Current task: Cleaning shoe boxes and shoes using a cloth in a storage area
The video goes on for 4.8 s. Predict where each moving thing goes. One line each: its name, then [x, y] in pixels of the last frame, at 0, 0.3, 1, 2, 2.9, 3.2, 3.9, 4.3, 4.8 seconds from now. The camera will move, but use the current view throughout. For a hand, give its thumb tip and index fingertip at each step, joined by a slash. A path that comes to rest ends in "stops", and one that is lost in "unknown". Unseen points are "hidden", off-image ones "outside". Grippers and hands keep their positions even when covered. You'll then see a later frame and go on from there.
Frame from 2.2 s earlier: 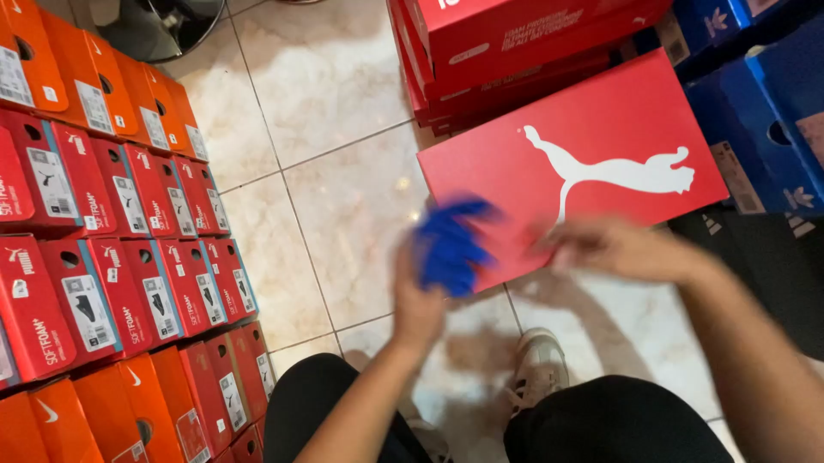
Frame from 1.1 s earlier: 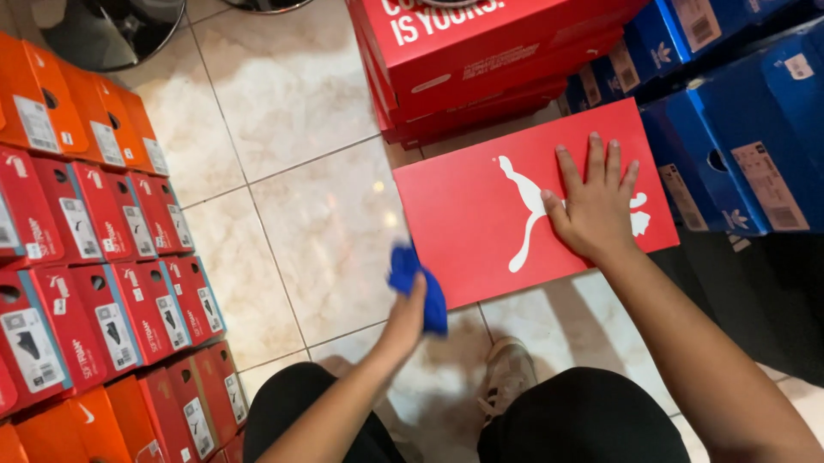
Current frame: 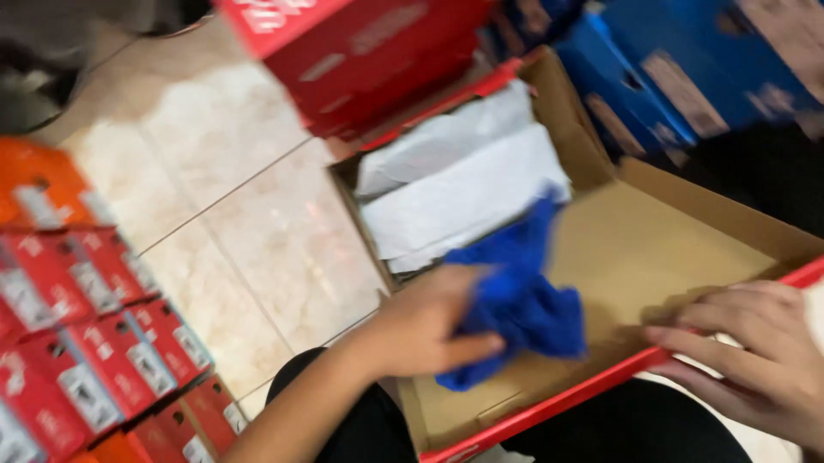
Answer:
blue cloth: [518, 298] [666, 253] [685, 264] [509, 342] [584, 268] [564, 212] [378, 287] [343, 280] [360, 400]
red Puma shoe box: [541, 257] [527, 265] [534, 253] [529, 253] [538, 244] [541, 228] [467, 148] [448, 160] [485, 243]
left hand: [489, 346]/[498, 273] [648, 293]/[679, 245] [654, 314]/[685, 273] [466, 389]/[505, 355] [531, 316]/[583, 262] [545, 230]/[568, 177] [384, 239]/[371, 250] [363, 234]/[349, 216] [368, 327]/[367, 305]
right hand: [658, 368]/[656, 333] [663, 389]/[643, 384] [660, 386]/[645, 374] [648, 385]/[636, 374] [655, 377]/[638, 364] [652, 334]/[643, 309] [548, 140]/[574, 91] [547, 153]/[562, 138] [614, 239]/[617, 198]

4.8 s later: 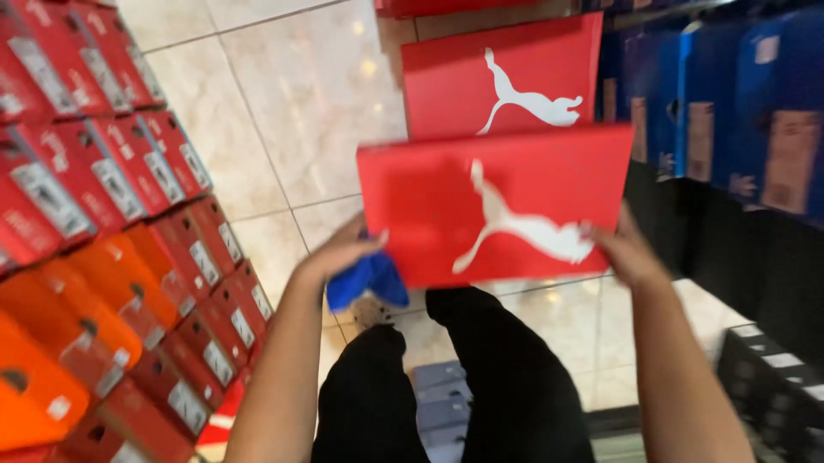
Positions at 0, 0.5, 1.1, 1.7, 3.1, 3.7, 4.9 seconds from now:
blue cloth: [367, 279] outside outside outside outside outside [510, 91]
red Puma shoe box: [496, 208] outside outside outside outside outside hidden
left hand: [389, 236]/[384, 211] outside outside outside [233, 458]/[238, 436] outside/[314, 455] [433, 80]/[406, 67]
right hand: [578, 227]/[597, 194] [472, 408]/[479, 345] outside/[346, 426] [286, 425]/[284, 417] [249, 421]/[247, 394] outside/[285, 440] [482, 113]/[507, 69]

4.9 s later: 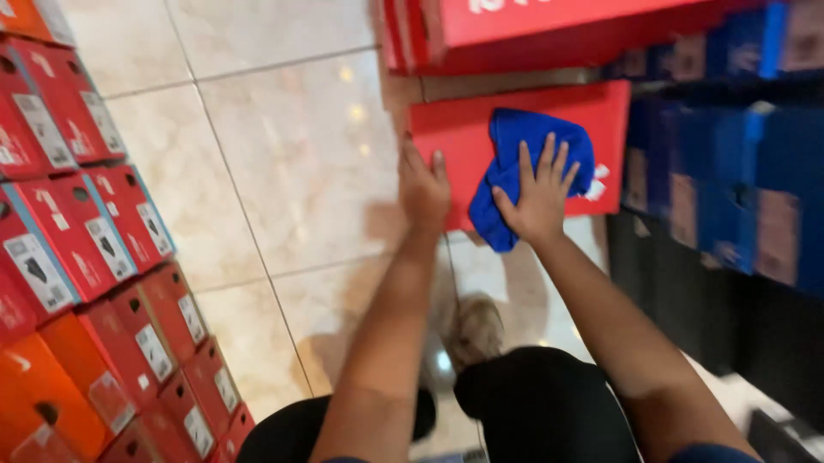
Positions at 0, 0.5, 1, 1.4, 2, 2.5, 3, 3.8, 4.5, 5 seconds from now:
blue cloth: [525, 167] [567, 137] [494, 138] [409, 165] [439, 171] [448, 207] [445, 187] [552, 182] [567, 159] [571, 225]
red Puma shoe box: [518, 157] [502, 168] [489, 180] [491, 201] [487, 198] [492, 191] [489, 190] [496, 185] [499, 191] [501, 191]
left hand: [439, 153]/[409, 138] [424, 163]/[396, 145] [407, 179]/[376, 161] [402, 199]/[378, 167] [401, 186]/[381, 163] [393, 185]/[384, 155] [394, 179]/[381, 156] [403, 174]/[393, 150] [411, 178]/[390, 156] [413, 182]/[395, 160]
right hand: [493, 190]/[522, 144] [532, 154]/[561, 108] [475, 101]/[506, 93] [379, 142]/[395, 150] [425, 200]/[409, 164] [439, 240]/[427, 197] [431, 222]/[424, 178] [528, 214]/[535, 172] [570, 149]/[585, 145] [574, 216]/[582, 207]

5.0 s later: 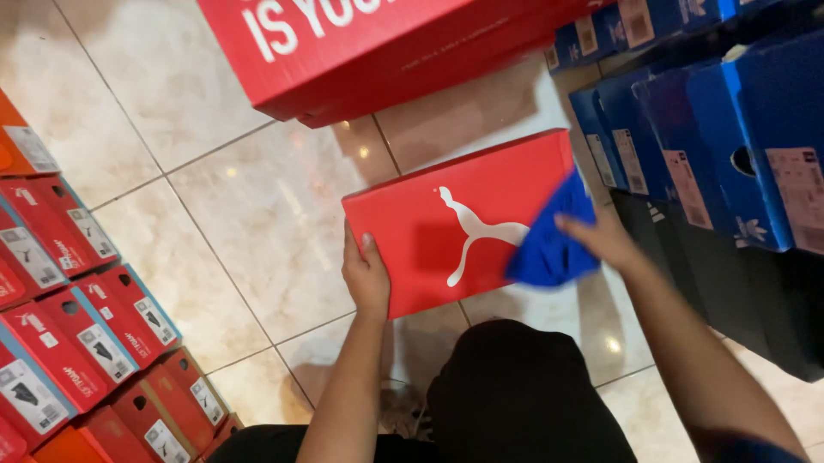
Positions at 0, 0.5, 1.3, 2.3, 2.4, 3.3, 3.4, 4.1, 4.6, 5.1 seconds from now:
blue cloth: [556, 239] [481, 214] [558, 268] [517, 174] [506, 211] [485, 242] [507, 256] [510, 245] [539, 219] [603, 259]
red Puma shoe box: [463, 224] [464, 228] [478, 220] [444, 256] [438, 256] [378, 238] [380, 238] [402, 240] [417, 213] [479, 249]
left hand: [367, 237]/[348, 218] [361, 238]/[346, 218] [417, 205]/[396, 177] [412, 226]/[372, 193] [403, 225]/[364, 192] [329, 247]/[288, 252] [333, 247]/[288, 255] [317, 223]/[274, 214] [355, 258]/[331, 259] [392, 296]/[388, 296]
right hand: [555, 230]/[565, 216] [459, 241]/[463, 188] [590, 265]/[591, 243] [503, 172]/[508, 160] [490, 205]/[491, 193] [474, 249]/[472, 228] [503, 273]/[502, 253] [511, 237]/[505, 228] [531, 214]/[531, 197] [621, 241]/[613, 250]

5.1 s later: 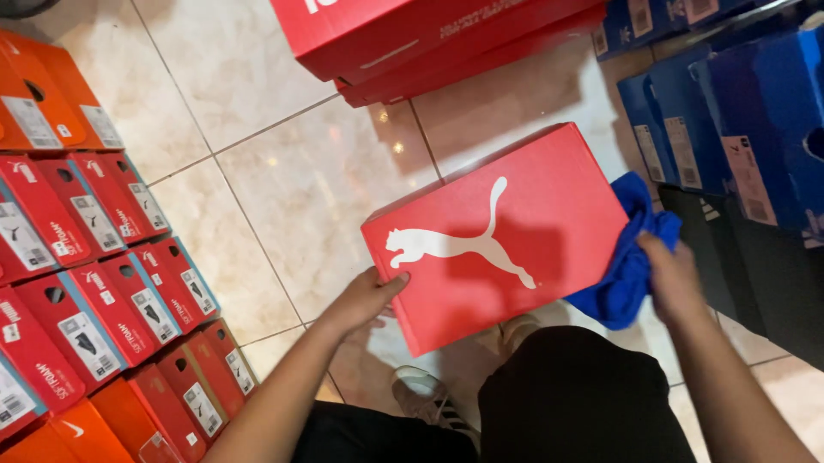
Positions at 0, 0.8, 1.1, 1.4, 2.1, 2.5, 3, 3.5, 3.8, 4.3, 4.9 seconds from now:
blue cloth: [628, 257] [510, 109] [380, 194] [518, 105] [447, 143] [530, 119] [606, 310] [545, 310] [534, 321] [597, 410] outside
red Puma shoe box: [496, 239] [442, 188] [438, 185] [439, 185] [450, 190] [470, 193] [508, 223] [509, 224] [492, 233] [421, 343] hidden
left hand: [403, 278]/[402, 280] [265, 207]/[276, 172] [246, 186]/[268, 166] [257, 183]/[279, 168] [263, 190]/[283, 170] [293, 197]/[276, 173] [370, 284]/[389, 255] [425, 238]/[421, 196] [448, 231]/[435, 198] [393, 350]/[373, 273] outside
right hand: [649, 240]/[639, 248] [419, 157]/[519, 96] [388, 234]/[353, 207] [429, 145]/[459, 125] [376, 190]/[379, 160] [467, 157]/[485, 125] [627, 317]/[605, 294] [555, 250]/[563, 253] [530, 279]/[541, 253] [570, 364]/[572, 319] outside

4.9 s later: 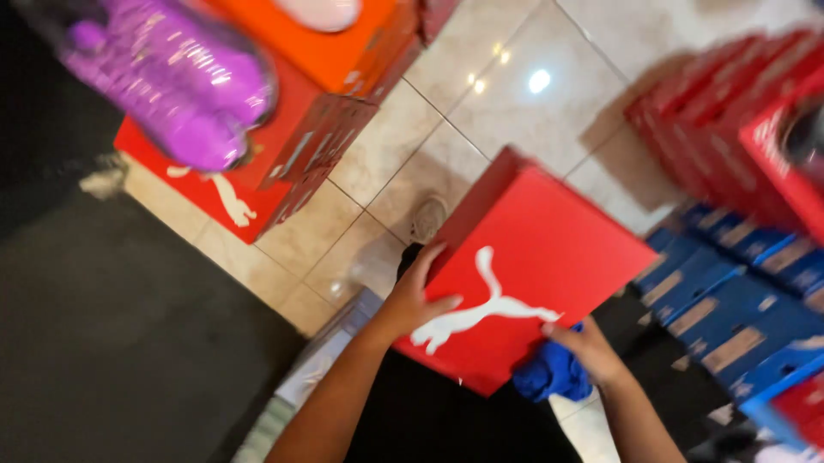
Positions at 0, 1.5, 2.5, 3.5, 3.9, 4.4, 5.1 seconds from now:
blue cloth: [551, 373] [301, 287] [327, 285] [383, 346] [461, 438] outside outside
red Puma shoe box: [521, 273] [116, 178] [180, 208] [146, 162] [146, 162] [146, 162] hidden
left hand: [456, 301]/[445, 246] [173, 230]/[174, 222] [193, 237]/[193, 233] [382, 324]/[374, 298] [477, 412]/[470, 348] outside outside
right hand: [551, 332]/[548, 308] [278, 260]/[288, 259] [296, 261]/[312, 241] [377, 322]/[383, 292] outside/[485, 387] outside unknown

